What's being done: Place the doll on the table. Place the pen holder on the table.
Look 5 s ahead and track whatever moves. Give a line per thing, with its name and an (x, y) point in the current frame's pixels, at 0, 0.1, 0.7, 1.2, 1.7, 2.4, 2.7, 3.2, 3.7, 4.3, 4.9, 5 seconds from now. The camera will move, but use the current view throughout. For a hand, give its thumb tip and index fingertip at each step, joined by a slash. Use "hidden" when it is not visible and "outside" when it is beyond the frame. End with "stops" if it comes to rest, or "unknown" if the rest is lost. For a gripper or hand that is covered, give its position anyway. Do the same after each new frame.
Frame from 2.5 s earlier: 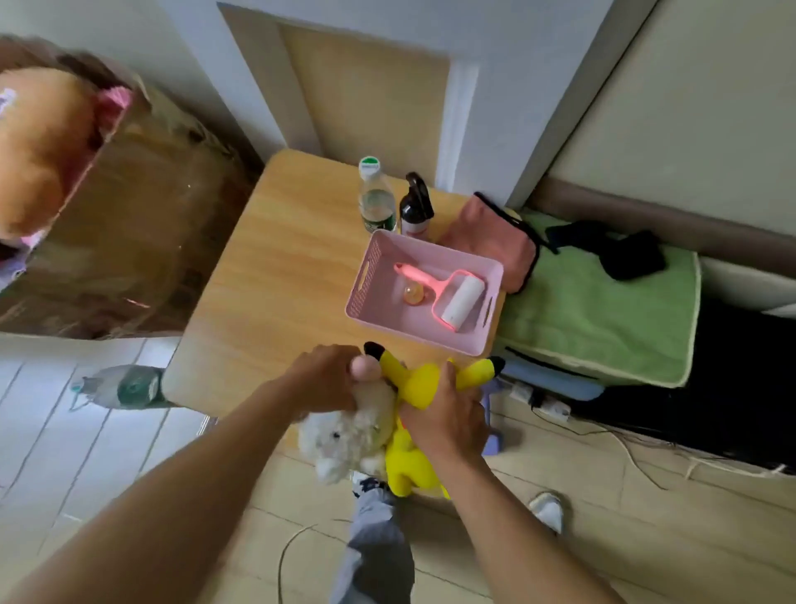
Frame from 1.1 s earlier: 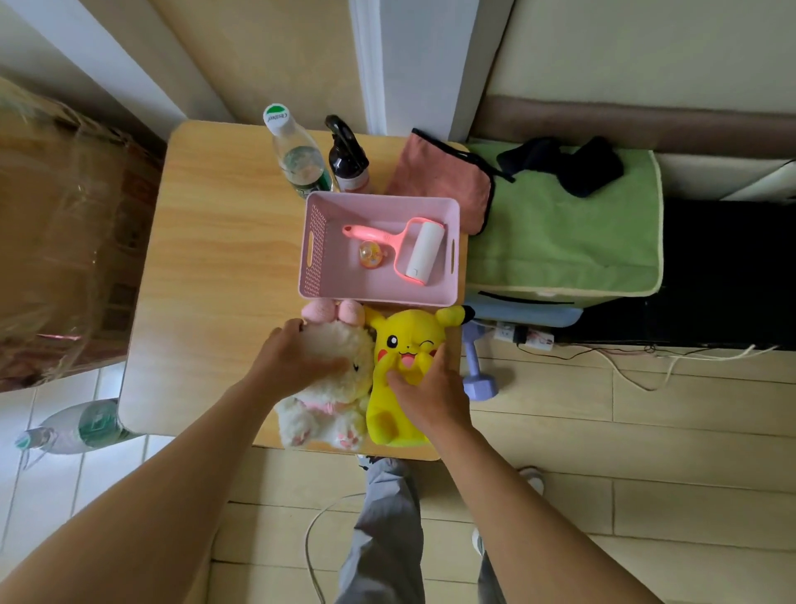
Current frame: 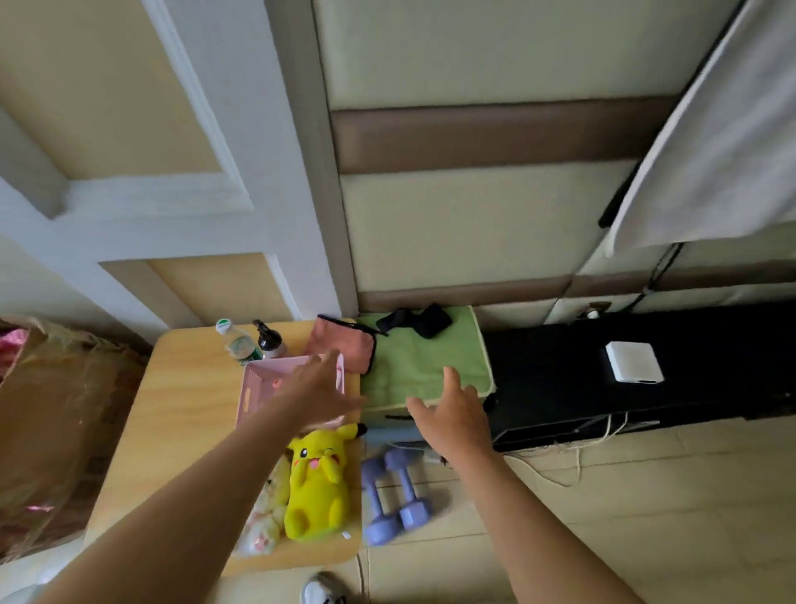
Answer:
pen holder full of pens: hidden outside outside outside outside outside outside outside outside outside outside (749, 409)
left hand: (367, 401)/(337, 356) (435, 393)/(403, 343) outside outside outside outside outside outside outside outside outside/(776, 349) outside/(728, 395)
right hand: (411, 395)/(448, 365) (483, 392)/(518, 364) outside outside outside outside outside outside outside outside outside/(766, 323) outside/(710, 380)

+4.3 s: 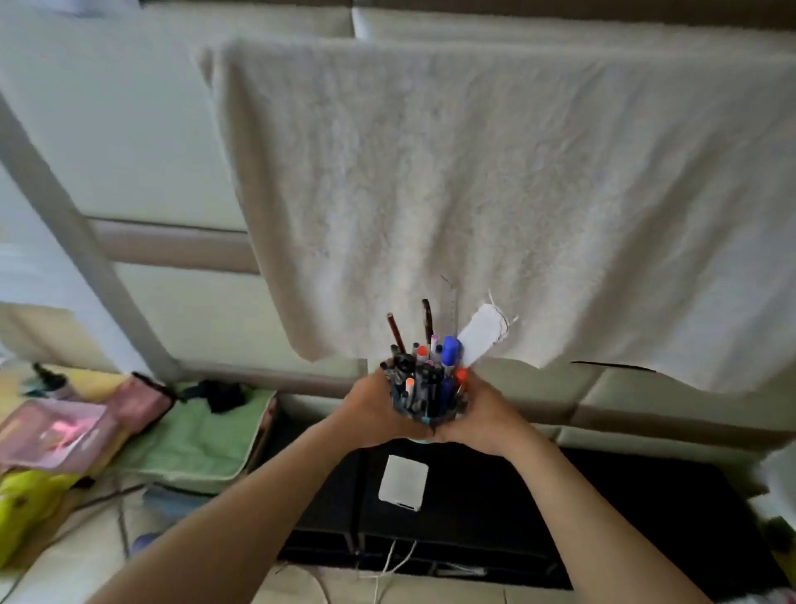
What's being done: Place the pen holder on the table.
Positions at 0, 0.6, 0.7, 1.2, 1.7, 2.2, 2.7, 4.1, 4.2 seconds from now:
pen holder full of pens: (425, 390) (79, 443) outside outside outside outside outside outside outside
left hand: (434, 434)/(421, 382) (92, 491)/(73, 426) (0, 519)/outside outside outside outside outside outside outside
right hand: (423, 438)/(430, 382) (78, 508)/(80, 404) outside outside outside outside outside outside outside

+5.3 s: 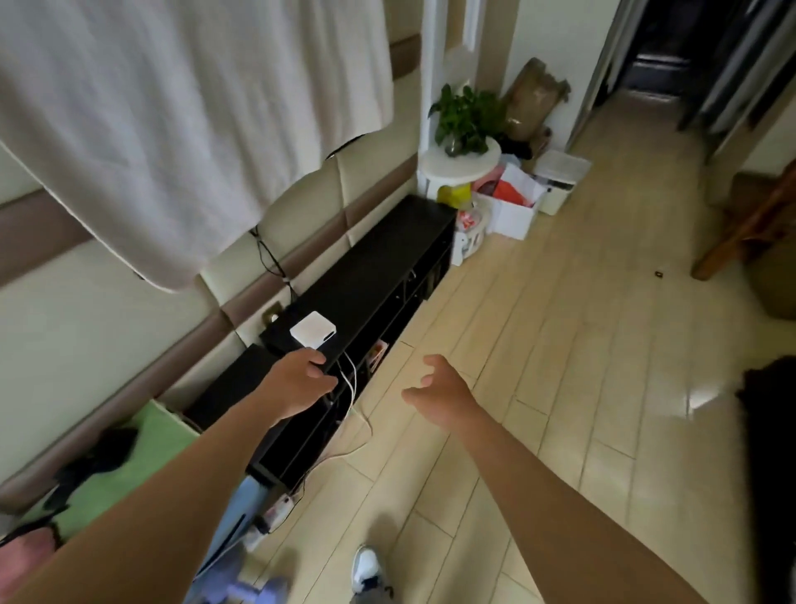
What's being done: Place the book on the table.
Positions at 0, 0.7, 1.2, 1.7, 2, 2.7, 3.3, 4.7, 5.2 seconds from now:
stack of books with salad cover: (376, 355) (376, 355) (376, 355) (376, 355) (376, 355) (377, 348) (379, 347) (421, 344) (442, 300)
left hand: (335, 382)/(322, 364) (397, 256)/(387, 251) (396, 256)/(388, 258) (404, 339)/(397, 336) (390, 357)/(379, 352) (370, 350)/(368, 354) (371, 351)/(372, 353) (414, 337)/(413, 345) (431, 293)/(430, 306)
right hand: (407, 393)/(423, 357) (434, 258)/(444, 245) (425, 243)/(423, 239) (408, 317)/(404, 315) (396, 340)/(395, 340) (377, 338)/(376, 338) (377, 342)/(376, 343) (422, 334)/(423, 337) (443, 291)/(444, 294)

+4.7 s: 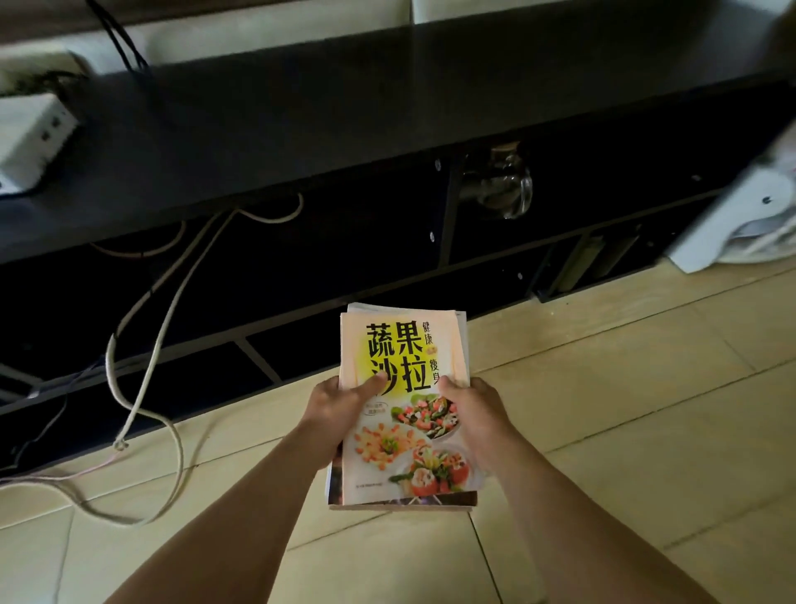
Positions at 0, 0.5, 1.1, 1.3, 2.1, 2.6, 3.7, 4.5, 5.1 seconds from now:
left hand: (390, 376)/(380, 393) (122, 109)/(151, 319) unknown
right hand: (436, 380)/(440, 389) (505, 254)/(515, 301) unknown

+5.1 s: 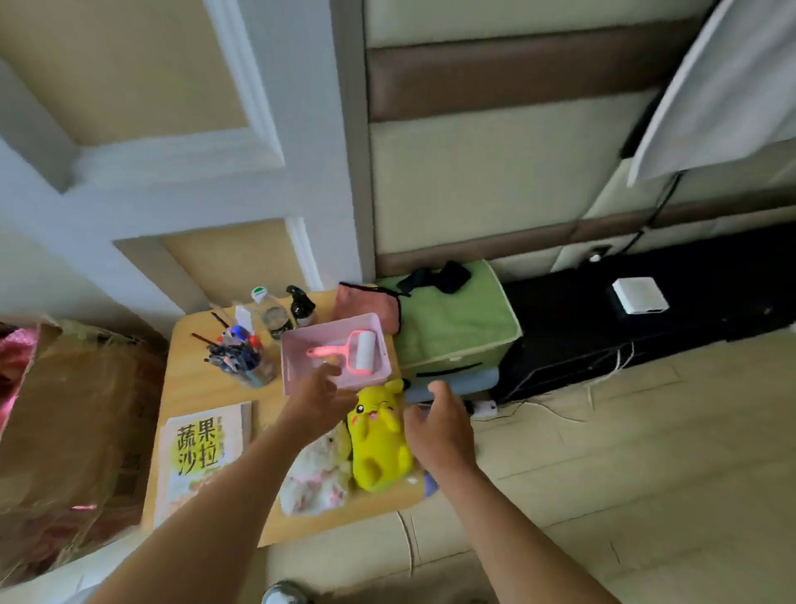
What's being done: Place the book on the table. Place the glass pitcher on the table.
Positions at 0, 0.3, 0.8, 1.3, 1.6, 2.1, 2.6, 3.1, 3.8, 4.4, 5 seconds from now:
glass pitcher with wooden lid: hidden hidden hidden hidden hidden hidden outside (757, 300) (763, 307) (790, 320) outside
left hand: (357, 400)/(344, 376) (645, 375)/(633, 348) outside outside outside outside outside (746, 320)/(739, 310) (754, 320)/(732, 299) outside/(766, 309) outside
right hand: (413, 406)/(426, 388) (742, 417)/(755, 397) outside outside outside outside outside (762, 310)/(757, 311) (780, 312)/(784, 322) outside outside

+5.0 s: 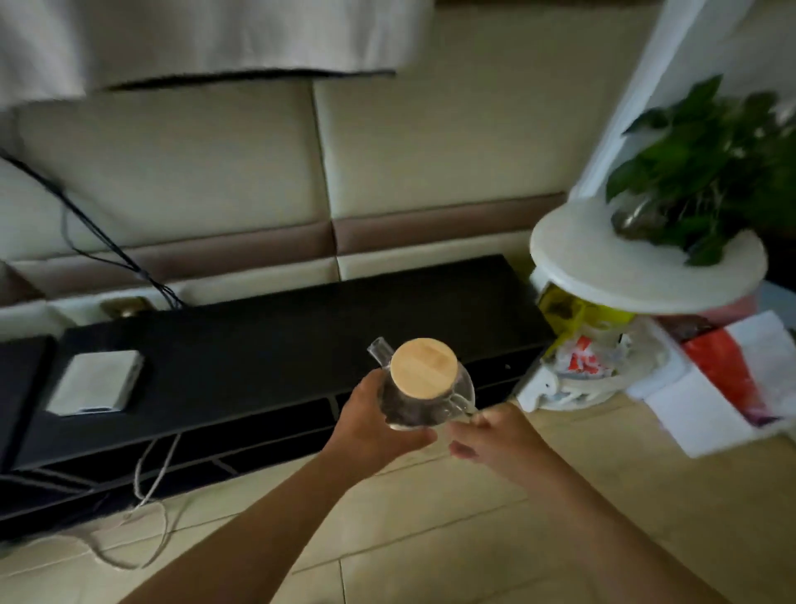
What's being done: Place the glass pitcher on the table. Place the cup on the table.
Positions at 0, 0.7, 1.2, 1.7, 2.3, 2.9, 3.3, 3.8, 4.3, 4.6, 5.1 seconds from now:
glass pitcher with wooden lid: (424, 386) hidden hidden hidden hidden hidden outside outside hidden hidden hidden
left hand: (435, 437)/(400, 376) outside unknown

